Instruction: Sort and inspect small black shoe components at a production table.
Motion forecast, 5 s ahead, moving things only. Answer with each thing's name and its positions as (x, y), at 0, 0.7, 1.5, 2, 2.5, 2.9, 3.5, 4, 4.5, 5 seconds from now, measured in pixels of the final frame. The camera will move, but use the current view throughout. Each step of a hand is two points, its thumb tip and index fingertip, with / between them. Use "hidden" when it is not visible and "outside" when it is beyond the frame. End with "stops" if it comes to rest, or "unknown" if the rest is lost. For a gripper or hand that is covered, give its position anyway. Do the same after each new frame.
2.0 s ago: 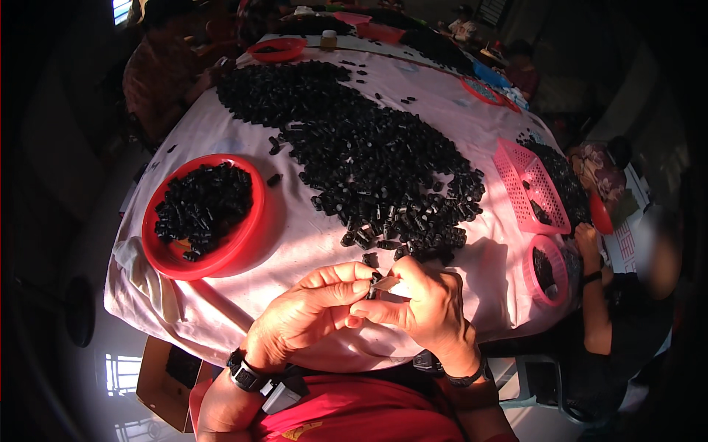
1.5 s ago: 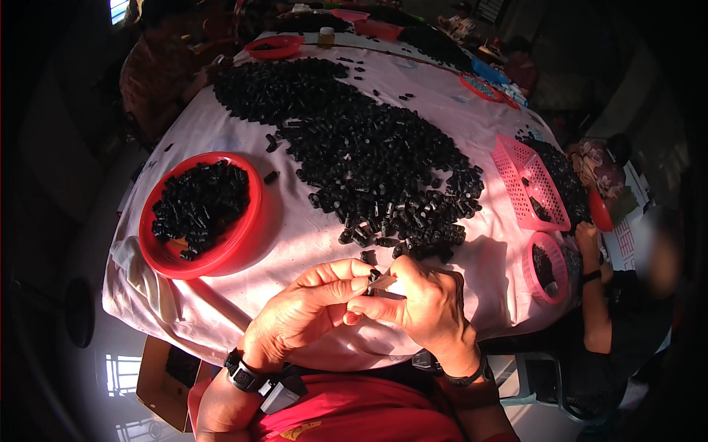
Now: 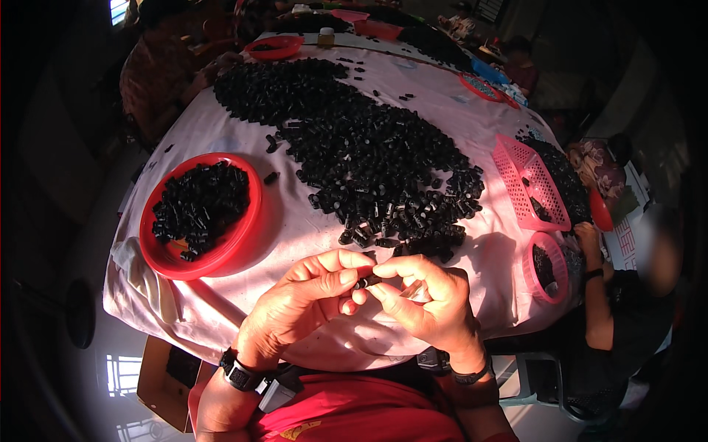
small metal trimming blade: (410, 290) (405, 291) (385, 280) (384, 282) (384, 283) (383, 284) (381, 287) (392, 286) (415, 294) (410, 292)
left hand: (349, 271)/(368, 266) (356, 286)/(376, 270) (359, 286)/(373, 271) (360, 285)/(375, 271) (357, 283)/(374, 272) (358, 284)/(375, 273) (359, 284)/(373, 275) (355, 286)/(370, 274) (355, 288)/(375, 278) (352, 274)/(370, 260)
right hand: (376, 293)/(381, 270) (373, 304)/(373, 270) (354, 311)/(391, 281) (355, 309)/(392, 284) (352, 308)/(389, 284) (353, 306)/(390, 284) (354, 308)/(388, 286) (360, 308)/(383, 282) (381, 292)/(372, 281) (373, 288)/(379, 272)

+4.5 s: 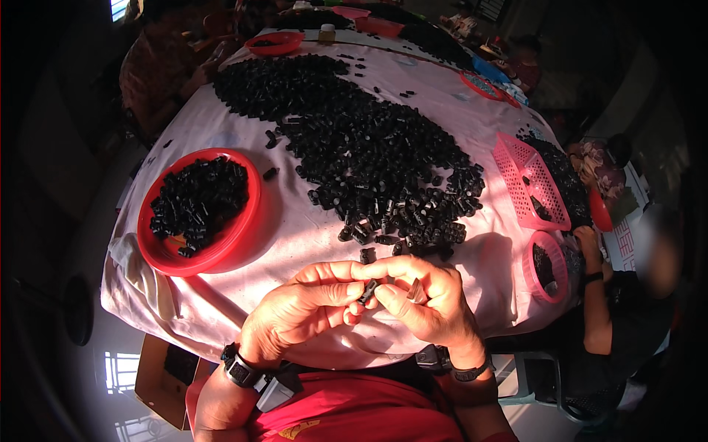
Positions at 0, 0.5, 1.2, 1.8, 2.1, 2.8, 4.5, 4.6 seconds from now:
small metal trimming blade: (416, 292) (412, 289) (394, 279) (406, 286) (417, 272) (431, 267) (417, 271) (417, 271)
small black shoe component: (368, 292) (366, 269) (370, 281) (372, 283) (353, 265) hidden hidden hidden
small black shoe component: (368, 255) (368, 255) (368, 255) (368, 255) (368, 255) (368, 255) (370, 281) (370, 281)
left hand: (356, 285)/(376, 275) (352, 271)/(372, 257) (357, 274)/(382, 261) (356, 281)/(373, 270) (329, 254)/(346, 246) (368, 263)/(370, 245) (355, 276)/(366, 267) (354, 275)/(365, 269)
right hand: (382, 289)/(373, 279) (374, 286)/(380, 270) (361, 297)/(390, 276) (372, 289)/(371, 273) (381, 272)/(383, 253) (396, 261)/(397, 256) (385, 280)/(377, 267) (386, 278)/(377, 268)

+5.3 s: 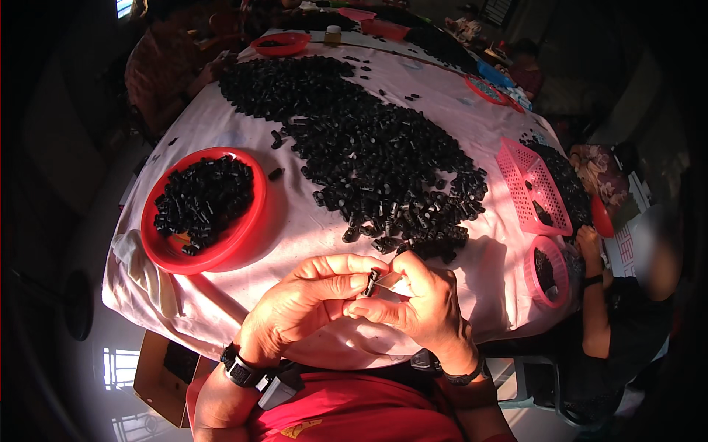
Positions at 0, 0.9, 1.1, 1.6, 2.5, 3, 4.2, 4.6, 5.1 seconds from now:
small metal trimming blade: (391, 282) (384, 280) (384, 280) (383, 281) (413, 287) (395, 286) (386, 279) (381, 282) (388, 277)
right hand: (352, 307)/(390, 282) (354, 303)/(386, 272) (354, 304)/(384, 268) (357, 302)/(384, 271) (378, 289)/(380, 270) (360, 296)/(391, 287) (358, 299)/(391, 278) (352, 302)/(378, 278) (355, 305)/(395, 282)

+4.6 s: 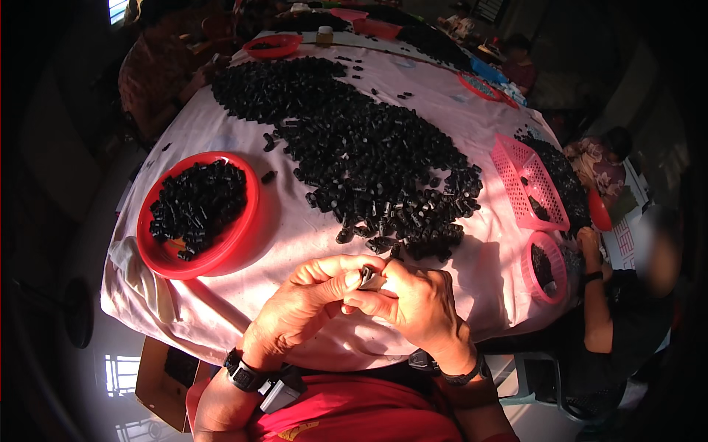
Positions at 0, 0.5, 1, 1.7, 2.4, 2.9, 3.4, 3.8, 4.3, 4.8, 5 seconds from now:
small metal trimming blade: (375, 283) (383, 278) (382, 279) (401, 287) (409, 285) (411, 284) (384, 282) (382, 282) (380, 282) (402, 284) (399, 285)
left hand: (352, 279)/(373, 268) (356, 278)/(373, 267) (355, 276)/(371, 269) (350, 281)/(366, 274) (361, 291)/(374, 276) (351, 280)/(371, 272) stops
right hand: (347, 304)/(373, 279) (350, 307)/(389, 283) (350, 303)/(386, 280) (375, 291)/(369, 269) (381, 287)/(373, 273) (376, 290)/(379, 275) (351, 309)/(389, 282) unknown

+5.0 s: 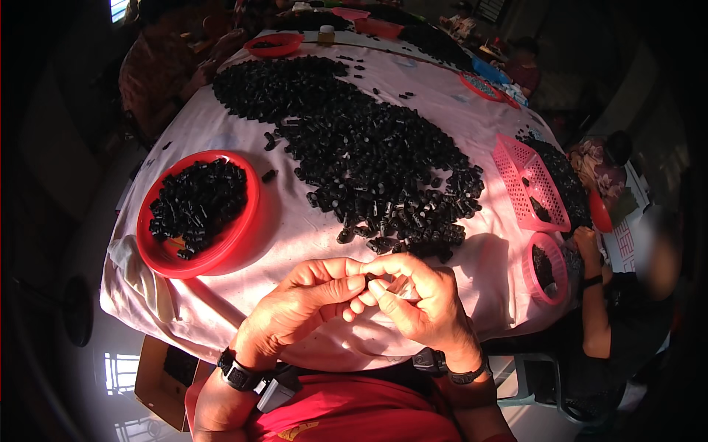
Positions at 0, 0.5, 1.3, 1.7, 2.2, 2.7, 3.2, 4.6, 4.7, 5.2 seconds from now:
small metal trimming blade: (399, 285) (410, 273) (446, 259) (436, 257) (419, 262) (409, 272) (384, 276) (377, 282) stops
small black shoe component: (371, 280) (355, 261) hidden hidden hidden hidden hidden hidden hidden hidden
small black shoe component: hidden hidden hidden hidden (379, 258) (371, 278) (361, 277) (364, 285) stops
left hand: (356, 278)/(374, 275) (331, 253)/(349, 255) (393, 270)/(392, 256) (383, 271)/(386, 260) (364, 259)/(371, 269) (358, 272)/(371, 275) (348, 274)/(368, 265) (350, 281)/(368, 272) stops
right hand: (374, 293)/(367, 269) (382, 275)/(381, 260) (416, 249)/(416, 249) (411, 248)/(409, 248) (394, 258)/(389, 245) (383, 276)/(376, 265) (354, 299)/(385, 275) (347, 311)/(378, 275) (346, 312)/(379, 276) (347, 310)/(383, 280)

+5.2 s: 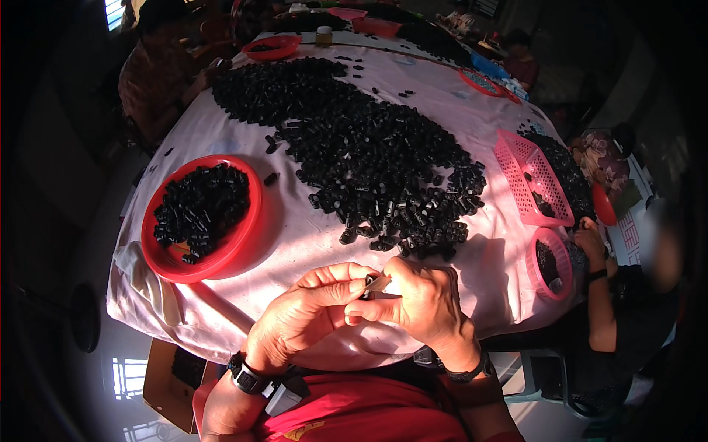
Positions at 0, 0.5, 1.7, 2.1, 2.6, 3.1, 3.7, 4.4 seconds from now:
left hand: (356, 282)/(374, 274) (360, 281)/(373, 276) (346, 268)/(364, 265) (357, 280)/(370, 280) stops
right hand: (350, 310)/(386, 280) (354, 309)/(385, 278) (359, 297)/(384, 285) (350, 311)/(388, 286) stops

